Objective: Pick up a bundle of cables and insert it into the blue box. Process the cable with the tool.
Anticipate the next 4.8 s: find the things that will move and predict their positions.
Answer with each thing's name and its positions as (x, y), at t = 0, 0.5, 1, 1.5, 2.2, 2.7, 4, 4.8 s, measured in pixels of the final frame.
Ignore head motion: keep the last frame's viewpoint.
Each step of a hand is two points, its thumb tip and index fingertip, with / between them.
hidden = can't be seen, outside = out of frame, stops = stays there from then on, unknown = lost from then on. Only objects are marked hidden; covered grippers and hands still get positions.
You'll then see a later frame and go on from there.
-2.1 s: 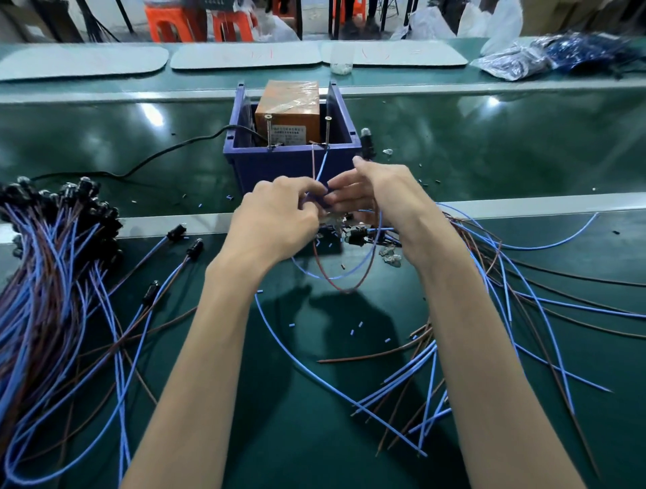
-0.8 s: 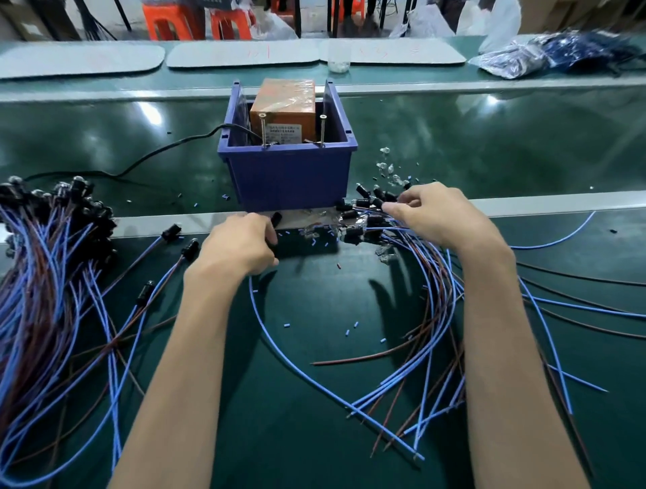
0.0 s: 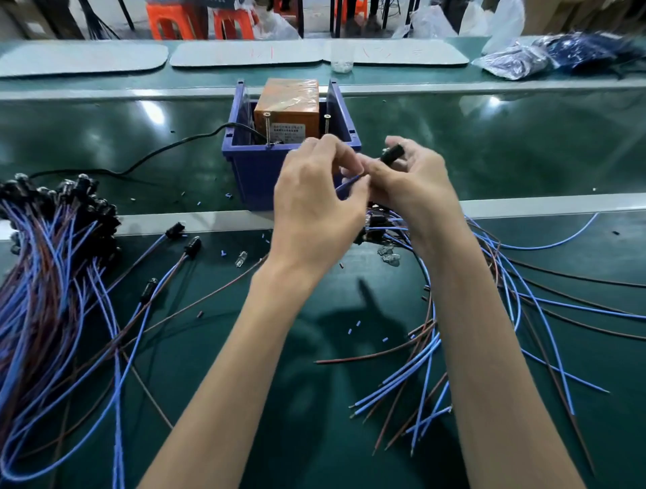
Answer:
blue and brown cable with bulb socket: (348, 184) (361, 192) (378, 244) (383, 280) (388, 288) (384, 281) (369, 273) (366, 270)
left hand: (364, 177)/(359, 170) (343, 169)/(301, 170) (280, 187)/(240, 171) (337, 179)/(357, 200) (356, 198)/(371, 222) (353, 193)/(365, 224) (339, 196)/(342, 223) (347, 197)/(342, 228)
right hand: (352, 160)/(367, 152) (414, 127)/(402, 143) (411, 155)/(411, 161) (369, 154)/(365, 169) (372, 172)/(375, 177) (373, 175)/(372, 188) (364, 156)/(366, 162) (363, 161)/(362, 173)

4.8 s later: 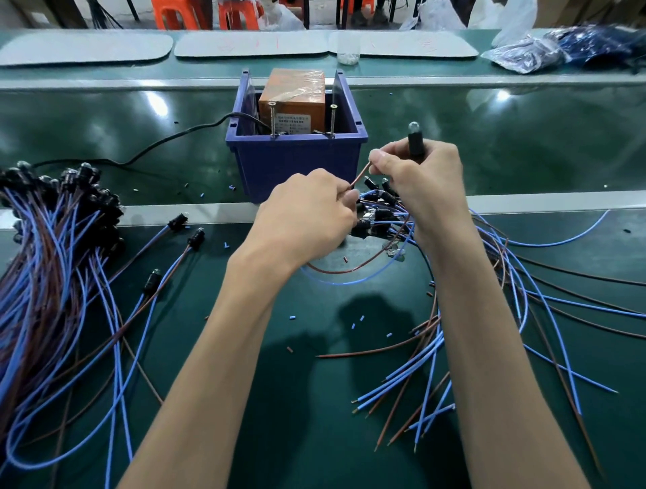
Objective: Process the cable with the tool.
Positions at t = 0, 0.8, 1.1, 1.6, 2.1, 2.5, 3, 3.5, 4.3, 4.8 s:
blue and brown cable with bulb socket: (371, 264) (379, 239) (376, 243) (366, 242) (372, 236) (370, 234) (375, 242) (371, 241) (368, 232) (356, 222)
left hand: (353, 190)/(348, 222) (333, 145)/(351, 179) (326, 140)/(357, 153) (326, 122)/(354, 119) (276, 138)/(272, 99) (289, 144)/(284, 104) (298, 159)/(313, 172) (307, 137)/(299, 149) (280, 130)/(285, 135) (240, 136)/(251, 136)
right hand: (370, 153)/(370, 165) (431, 112)/(418, 109) (418, 118)/(395, 142) (330, 164)/(332, 159) (386, 138)/(388, 139) (389, 157)/(375, 141) (392, 155)/(378, 138) (388, 155)/(379, 138) (386, 158)/(382, 133) (381, 165)/(374, 141)

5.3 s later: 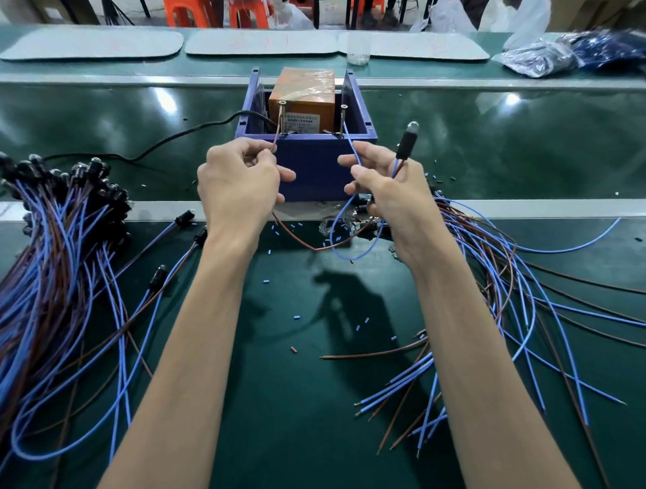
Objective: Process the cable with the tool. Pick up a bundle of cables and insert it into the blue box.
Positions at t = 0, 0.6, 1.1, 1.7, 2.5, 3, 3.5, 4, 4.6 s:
left hand: (259, 151)/(278, 146) (266, 156)/(287, 163) (284, 153)/(296, 170) (257, 146)/(275, 162) (254, 139)/(270, 153) (273, 148)/(289, 159) (270, 147)/(288, 161) (258, 143)/(276, 160) (252, 139)/(272, 155)

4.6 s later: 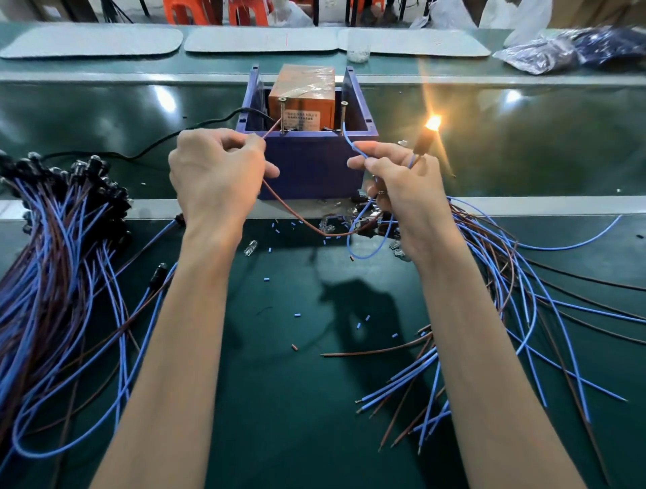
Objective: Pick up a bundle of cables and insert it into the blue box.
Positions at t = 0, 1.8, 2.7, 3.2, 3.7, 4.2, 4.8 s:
blue and brown cable with bulb socket: (356, 230) (487, 256) hidden hidden hidden hidden hidden
blue and brown cable with bulb socket: hidden hidden (272, 234) (295, 236) (306, 202) (344, 277) (356, 300)
left hand: (252, 135)/(272, 152) (447, 307)/(419, 287) (325, 172)/(328, 169) (344, 145)/(341, 147) (253, 178)/(297, 183) (257, 145)/(287, 160) (347, 183)/(336, 224)
right hand: (368, 162)/(353, 147) (462, 181)/(442, 159) (313, 245)/(309, 223) (327, 161)/(319, 168) (391, 113)/(356, 149) (346, 154)/(342, 194) (404, 93)/(358, 147)

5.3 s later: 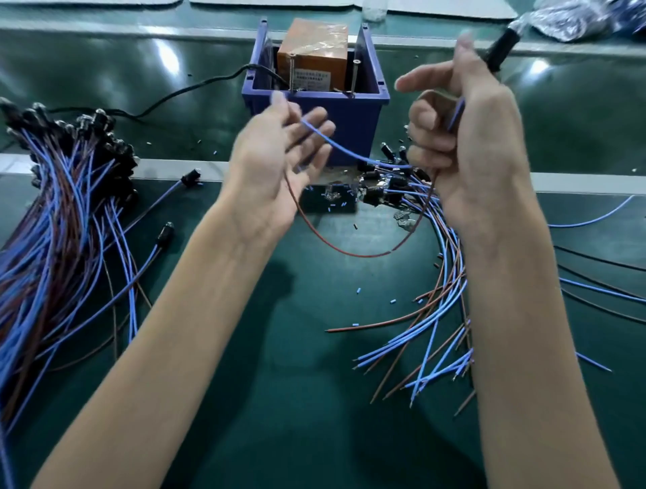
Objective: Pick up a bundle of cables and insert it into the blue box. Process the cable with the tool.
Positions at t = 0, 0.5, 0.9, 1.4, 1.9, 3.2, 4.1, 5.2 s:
blue and brown cable with bulb socket: (394, 242) (380, 206) (380, 252) (376, 239) (373, 235) (339, 243) (367, 247) (380, 235)
left hand: (282, 94)/(300, 115) (217, 98)/(245, 103) (366, 130)/(369, 169) (345, 141)/(358, 166) (356, 145)/(367, 174) (345, 132)/(348, 172) (340, 143)/(348, 179) (327, 101)/(363, 122)
right hand: (451, 45)/(401, 91) (374, 127)/(386, 160) (368, 112)/(362, 153) (373, 113)/(364, 134) (352, 130)/(352, 134) (362, 117)/(361, 121) (338, 127)/(349, 123) (352, 102)/(341, 151)

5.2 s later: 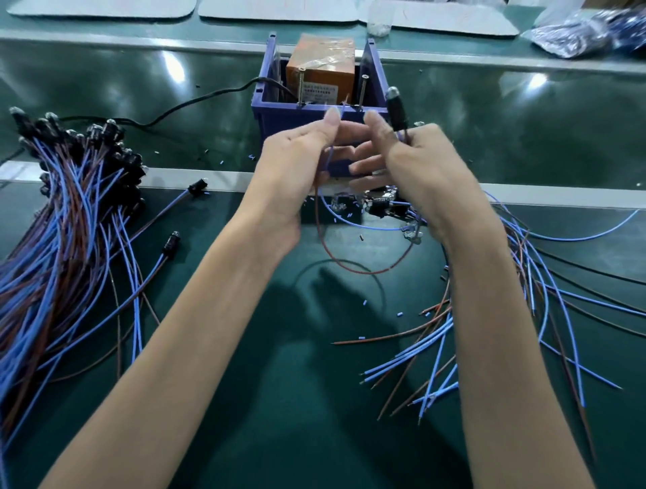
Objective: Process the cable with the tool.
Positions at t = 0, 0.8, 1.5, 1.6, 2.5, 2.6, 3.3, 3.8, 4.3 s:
blue and brown cable with bulb socket: (389, 247) (368, 246) (383, 218) (376, 221) (381, 212) (381, 211) (379, 213) (378, 215) (409, 237)
left hand: (338, 114)/(373, 135) (348, 89)/(388, 101) (266, 127)/(286, 112) (266, 120)/(292, 113) (270, 109)/(274, 111) (274, 111)/(281, 117) (285, 113)/(295, 118) (285, 112)/(296, 120) (342, 127)/(357, 94)
right hand: (361, 115)/(350, 163) (325, 158)/(329, 159) (414, 132)/(400, 124) (409, 136)/(394, 123) (408, 132)/(391, 122) (409, 132)/(393, 121) (405, 133)/(390, 123) (403, 133)/(387, 124) (388, 117)/(372, 140)

